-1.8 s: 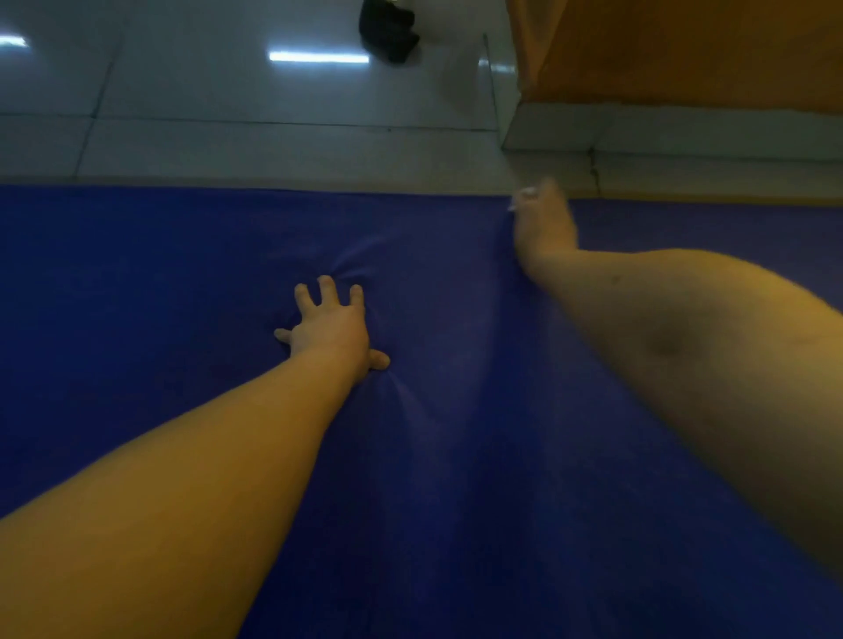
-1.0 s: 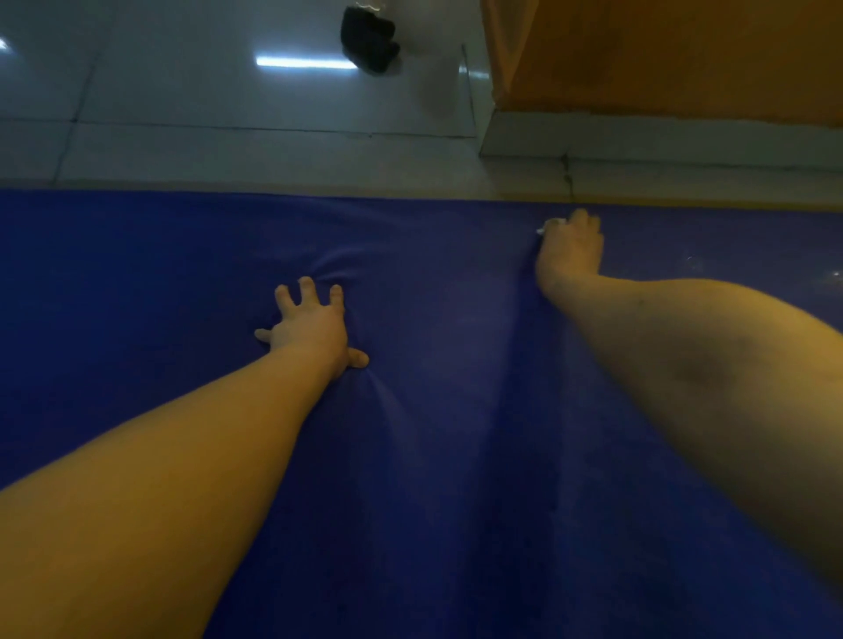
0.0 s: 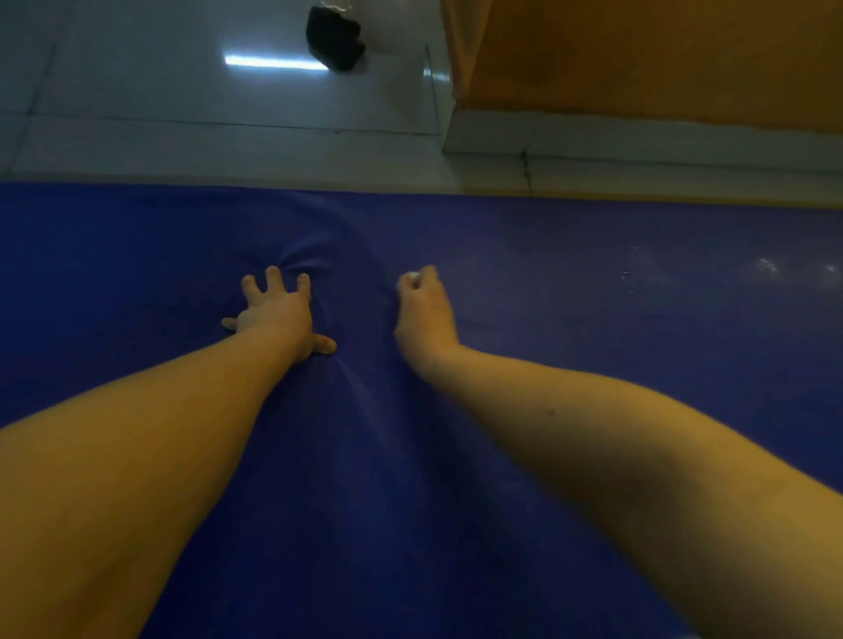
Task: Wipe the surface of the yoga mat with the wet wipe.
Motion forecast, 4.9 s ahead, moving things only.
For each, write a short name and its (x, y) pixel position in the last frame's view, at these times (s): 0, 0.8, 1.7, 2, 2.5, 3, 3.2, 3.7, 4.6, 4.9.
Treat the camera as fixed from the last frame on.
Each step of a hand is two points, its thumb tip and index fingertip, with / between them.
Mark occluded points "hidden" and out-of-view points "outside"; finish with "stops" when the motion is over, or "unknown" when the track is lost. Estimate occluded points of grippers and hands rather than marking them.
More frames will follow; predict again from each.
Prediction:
white wet wipe: (414, 278) (409, 325) (459, 338) (528, 329) (484, 365) (411, 426) (469, 416) (421, 475) (550, 485) (529, 499)
left hand: (336, 347)/(303, 272) (354, 362)/(329, 330) (389, 445)/(352, 348) (388, 444)/(350, 346) (389, 443)/(351, 347) (407, 519)/(373, 427) (408, 522)/(376, 424) (406, 524)/(372, 426) (407, 527)/(372, 426) (413, 539)/(380, 473)
right hand: (413, 303)/(408, 289) (415, 356)/(406, 337) (462, 355)/(456, 357) (526, 348)/(526, 333) (475, 387)/(481, 395) (422, 454)/(413, 434) (486, 448)/(467, 427) (427, 520)/(418, 486) (546, 506)/(546, 517) (529, 533)/(521, 522)

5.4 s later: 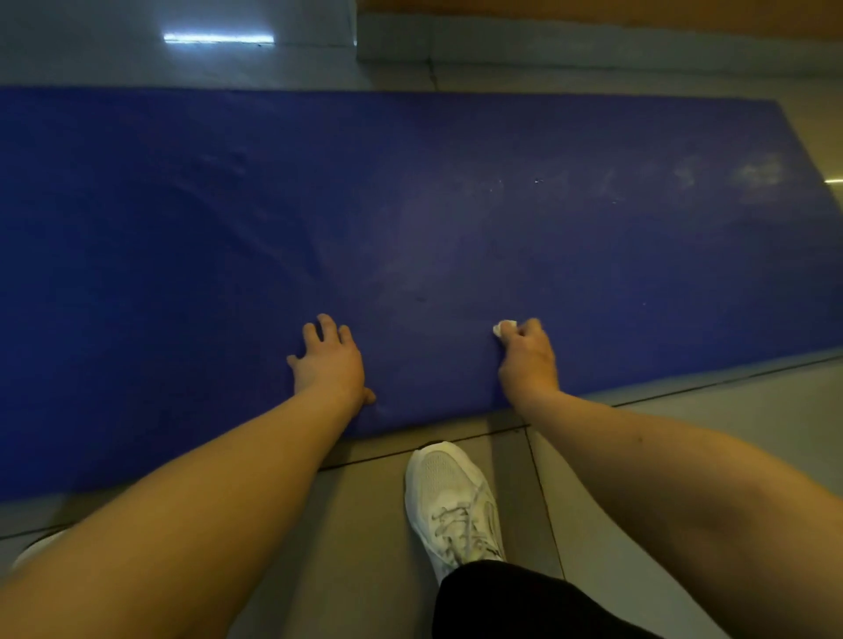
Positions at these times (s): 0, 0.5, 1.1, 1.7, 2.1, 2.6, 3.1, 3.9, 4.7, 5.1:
white wet wipe: (504, 328) (404, 369) (402, 381) (486, 346) (447, 325) (450, 313) (465, 322) (408, 288) (390, 260) (484, 209)
left hand: (373, 395)/(337, 320) (373, 395)/(337, 320) (371, 394)/(335, 319) (373, 396)/(336, 320) (385, 364)/(354, 311) (450, 301)/(452, 306) (429, 306)/(418, 295) (387, 321)/(362, 267) (372, 264)/(346, 232) (379, 252)/(349, 212)
right hand: (509, 353)/(500, 329) (411, 390)/(402, 383) (404, 397)/(400, 394) (484, 358)/(477, 357) (452, 333)/(450, 335) (458, 312)/(450, 310) (484, 314)/(484, 305) (412, 292)/(414, 301) (389, 270)/(396, 275) (478, 211)/(487, 220)

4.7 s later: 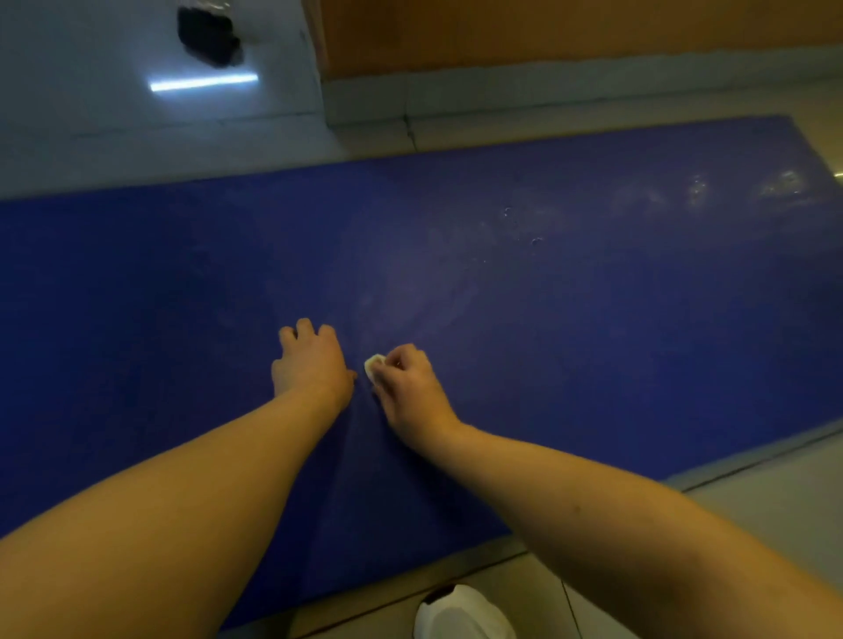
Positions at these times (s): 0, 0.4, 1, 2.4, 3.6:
white wet wipe: (374, 365) (477, 289) (459, 259) (447, 197) (365, 231)
left hand: (354, 369)/(323, 334) (362, 352)/(326, 307) (352, 344)/(326, 295) (348, 325)/(323, 263) (347, 323)/(321, 259)
right hand: (374, 378)/(383, 382) (470, 291)/(481, 302) (471, 277)/(458, 270) (448, 197)/(456, 201) (338, 263)/(353, 231)

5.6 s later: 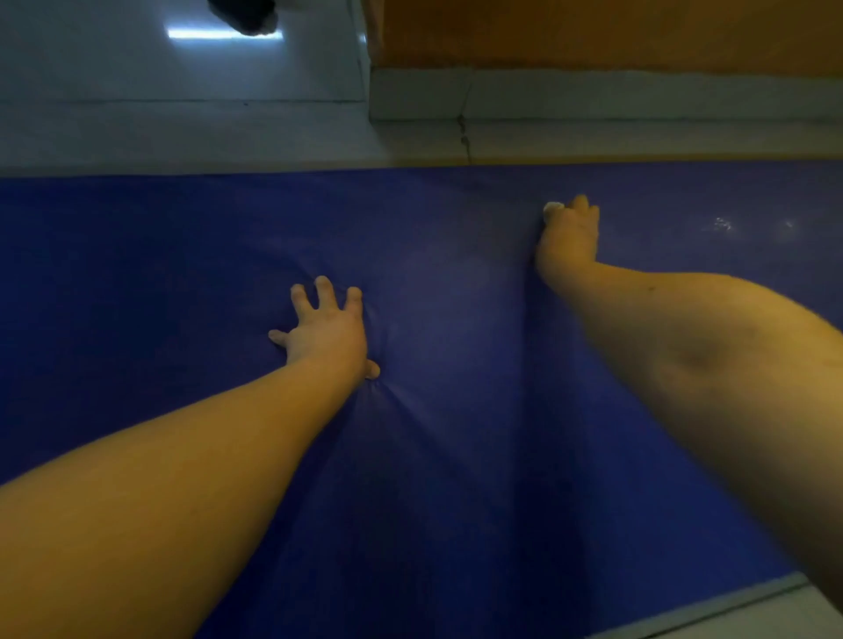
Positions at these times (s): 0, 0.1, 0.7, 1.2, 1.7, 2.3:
white wet wipe: hidden (547, 212) (521, 247) (353, 342) (438, 288) (518, 323)
left hand: (376, 370)/(350, 283) (378, 369)/(352, 283) (378, 370)/(352, 285) (353, 363)/(338, 306) (271, 406)/(262, 363) (293, 436)/(288, 402)

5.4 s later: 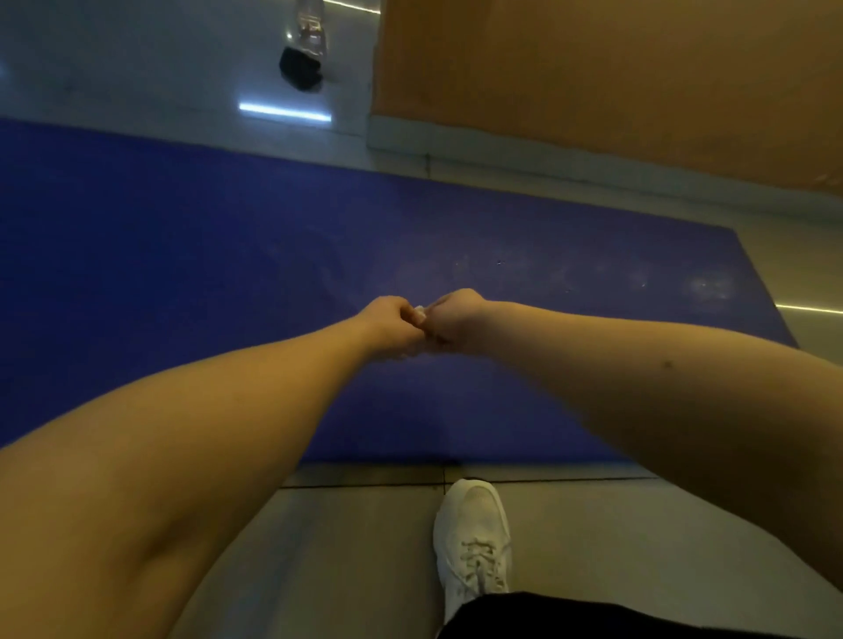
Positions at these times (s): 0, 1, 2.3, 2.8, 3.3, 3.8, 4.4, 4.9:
white wet wipe: (421, 314) (482, 406) (453, 425) (422, 415) (514, 375) (455, 359) (402, 364) (434, 318)
left hand: (425, 335)/(418, 333) (398, 423)/(383, 394) (393, 422)/(381, 390) (395, 422)/(381, 391) (396, 421)/(383, 390) (395, 419)/(383, 391) (389, 396)/(384, 393) (389, 342)/(374, 329)
right hand: (427, 324)/(430, 335) (494, 422)/(494, 414) (462, 436)/(458, 430) (424, 419)/(424, 422) (522, 374)/(522, 383) (455, 355)/(470, 370) (403, 363)/(410, 376) (427, 321)/(434, 337)

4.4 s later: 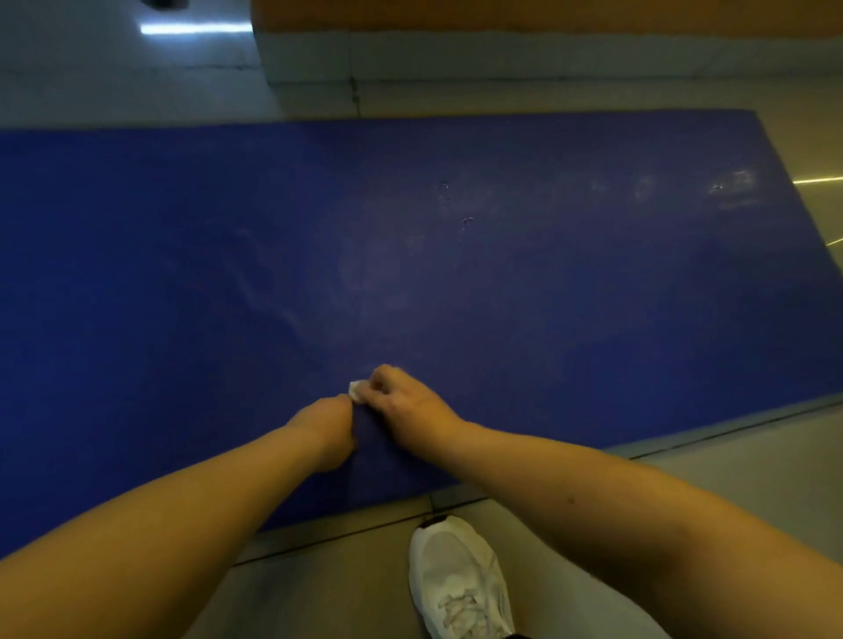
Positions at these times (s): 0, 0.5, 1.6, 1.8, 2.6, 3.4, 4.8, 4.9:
white wet wipe: (358, 391) (390, 322) (386, 345) (401, 337) (420, 272) (338, 285) (336, 227) (298, 239)
left hand: (352, 427)/(348, 420) (341, 358)/(320, 345) (337, 358)/(318, 338) (337, 356)/(317, 333) (338, 357)/(318, 335) (337, 357)/(322, 336) (313, 281)/(286, 269) (311, 283)/(287, 268)
right hand: (359, 393)/(372, 402) (381, 328)/(394, 345) (402, 332)/(400, 342) (412, 323)/(417, 323) (415, 277)/(422, 285) (340, 293)/(347, 304) (341, 248)/(336, 250) (298, 254)/(308, 263)

